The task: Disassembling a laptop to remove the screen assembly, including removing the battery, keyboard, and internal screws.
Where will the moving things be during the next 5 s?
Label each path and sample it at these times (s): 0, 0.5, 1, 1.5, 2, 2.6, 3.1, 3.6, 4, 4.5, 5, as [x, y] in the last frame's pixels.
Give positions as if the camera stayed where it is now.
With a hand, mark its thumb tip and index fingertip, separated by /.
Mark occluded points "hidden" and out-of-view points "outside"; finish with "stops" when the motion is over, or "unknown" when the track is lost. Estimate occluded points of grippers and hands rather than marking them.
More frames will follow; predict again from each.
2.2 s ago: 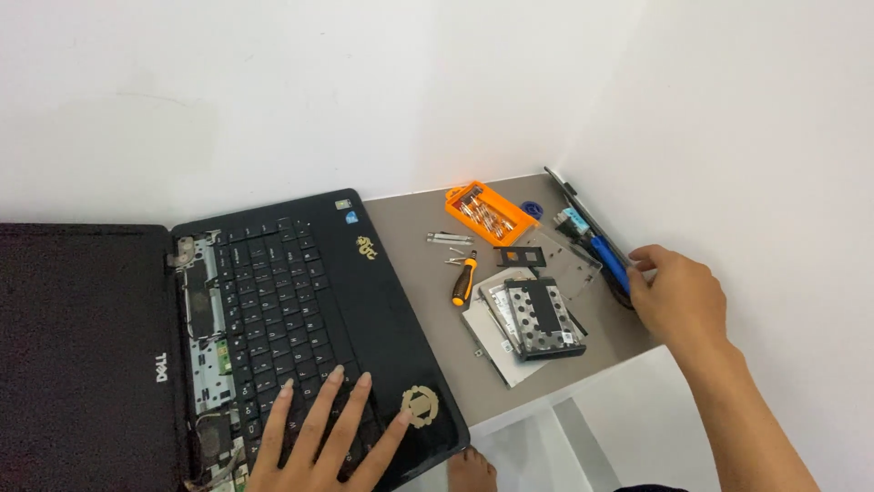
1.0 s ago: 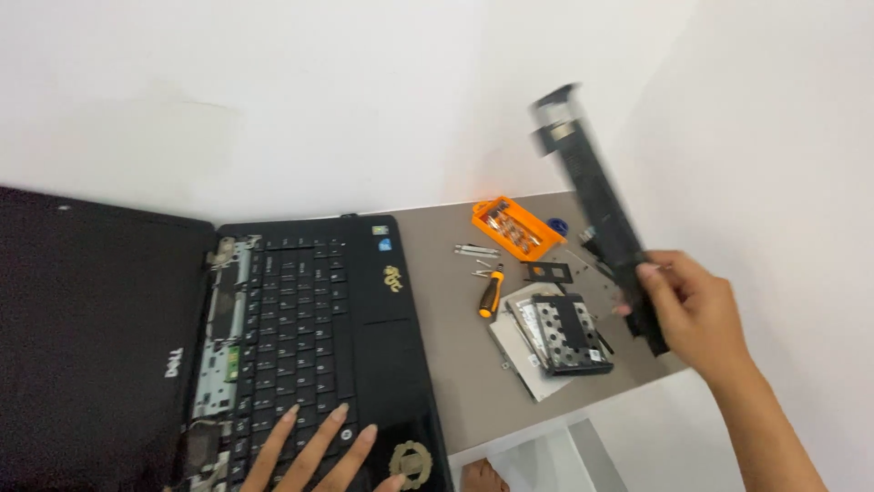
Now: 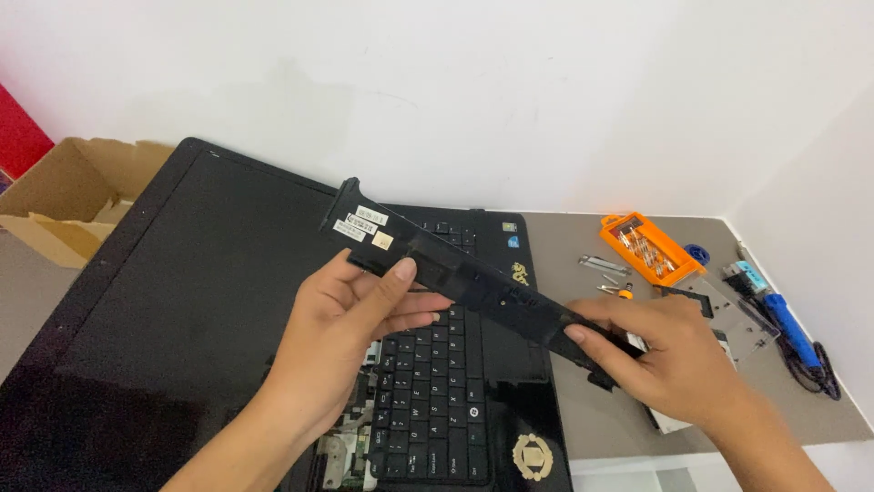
long black Inspiron hinge cover strip: [478, 291] [476, 295] [471, 294] [452, 291] [462, 308] [459, 314] [467, 309] [556, 292] [557, 292] [577, 301] [585, 301]
left hand: [408, 266]/[408, 301] [444, 358]/[440, 273] [416, 316]/[429, 270] [418, 271]/[406, 309] [421, 265]/[406, 312] [414, 267]/[406, 309] [418, 276]/[413, 310] [333, 340]/[362, 315] [331, 366]/[377, 321] [351, 360]/[376, 323] [356, 360]/[377, 326]
right hand: [575, 331]/[567, 327] [595, 277]/[587, 291] [560, 297]/[559, 299] [518, 330]/[500, 317] [502, 335]/[484, 331] [498, 340]/[483, 334] [494, 329]/[478, 334] [574, 305]/[566, 295] [575, 303]/[570, 294] [596, 312]/[588, 301] [605, 313]/[600, 301]

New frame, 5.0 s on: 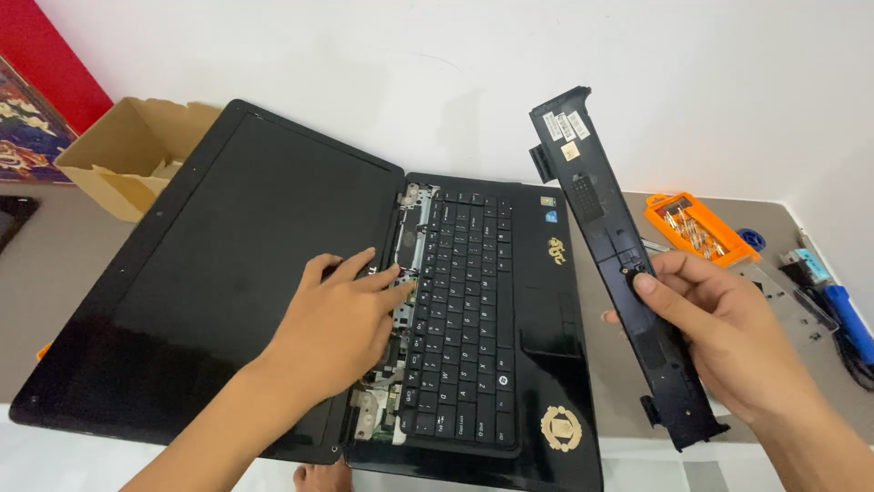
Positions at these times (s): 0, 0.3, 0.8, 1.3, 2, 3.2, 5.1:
long black Inspiron hinge cover strip: [624, 271] [620, 268] [614, 269] [610, 269] [617, 272] [635, 300] [612, 389]
black Dell laptop: [400, 312] [400, 312] [400, 312] [400, 312] [400, 312] [400, 312] [366, 311]
black laptop keyboard with silver back: [464, 310] [464, 310] [464, 310] [464, 310] [462, 310] [445, 307] [402, 333]
left hand: [387, 318]/[408, 287] [381, 316]/[406, 286] [385, 321]/[409, 285] [388, 322]/[407, 284] [390, 325]/[408, 285] [422, 277]/[405, 259] unknown
right hand: [646, 283]/[641, 271] [643, 278]/[635, 273] [637, 277]/[631, 268] [633, 278]/[623, 272] [641, 277]/[636, 272] [626, 276]/[639, 264] [542, 491]/[534, 386]

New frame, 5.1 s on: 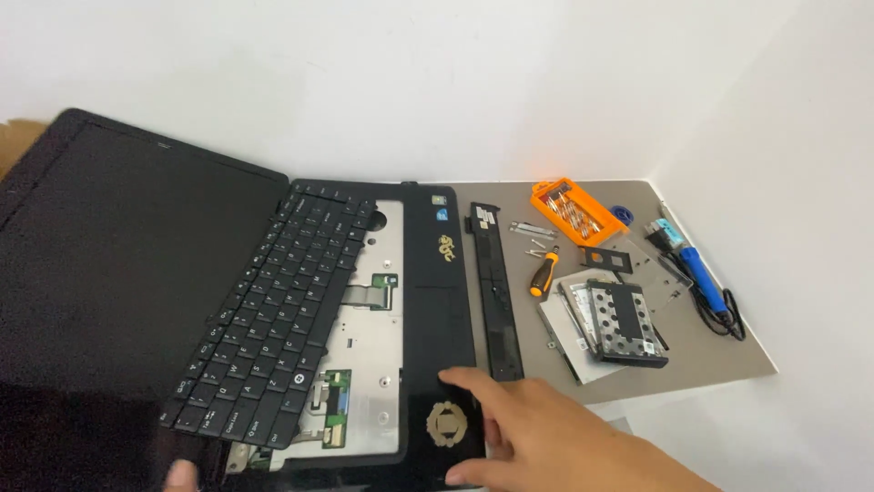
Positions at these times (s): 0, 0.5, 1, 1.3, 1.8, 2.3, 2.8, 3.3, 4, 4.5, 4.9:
long black Inspiron hinge cover strip: [496, 297] [496, 297] [496, 297] [496, 297] [496, 297] [511, 324] [512, 311] stops
black Dell laptop: [253, 314] [258, 315] [265, 319] [264, 307] [271, 293] [270, 278] [251, 282] stops
black laptop keyboard with silver back: [277, 312] [277, 312] [277, 312] [277, 312] [277, 312] [277, 312] [230, 326] [222, 309] [306, 338] [309, 343] [287, 377]
right hand: [448, 475]/[438, 375] outside/[413, 388] outside/[405, 411] outside/[390, 443] outside/[436, 443] [505, 445]/[503, 409] [340, 385]/[326, 345] [346, 367]/[330, 320] [434, 316]/[461, 275] [433, 314]/[460, 261] [479, 308]/[491, 260]

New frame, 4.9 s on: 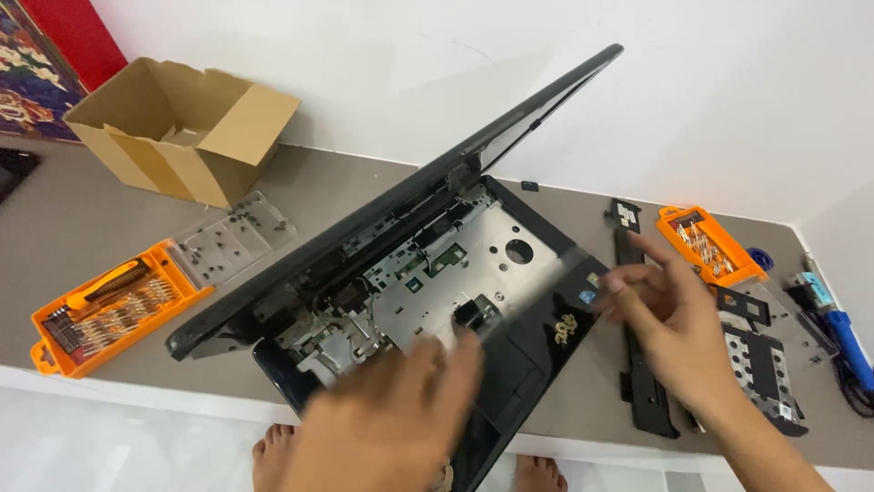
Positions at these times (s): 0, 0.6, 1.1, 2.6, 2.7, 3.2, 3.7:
black Dell laptop: [403, 260] [403, 260] [403, 260] [385, 256] [378, 262] [363, 286] [351, 288]
black laptop keyboard with silver back: [498, 342] [498, 377] [501, 368] [506, 371] [503, 375] [499, 387] [499, 387]
left hand: [453, 362]/[455, 338] [510, 476]/[506, 450] [513, 474]/[505, 451] [463, 441]/[446, 385] [460, 460]/[444, 392] [199, 385]/[150, 439] [225, 346]/[186, 383]
right hand: [616, 288]/[626, 237] [565, 330]/[551, 283] [545, 407]/[510, 353] [444, 284]/[445, 251] [426, 299]/[455, 330] [350, 380]/[353, 327] [306, 417]/[300, 340]

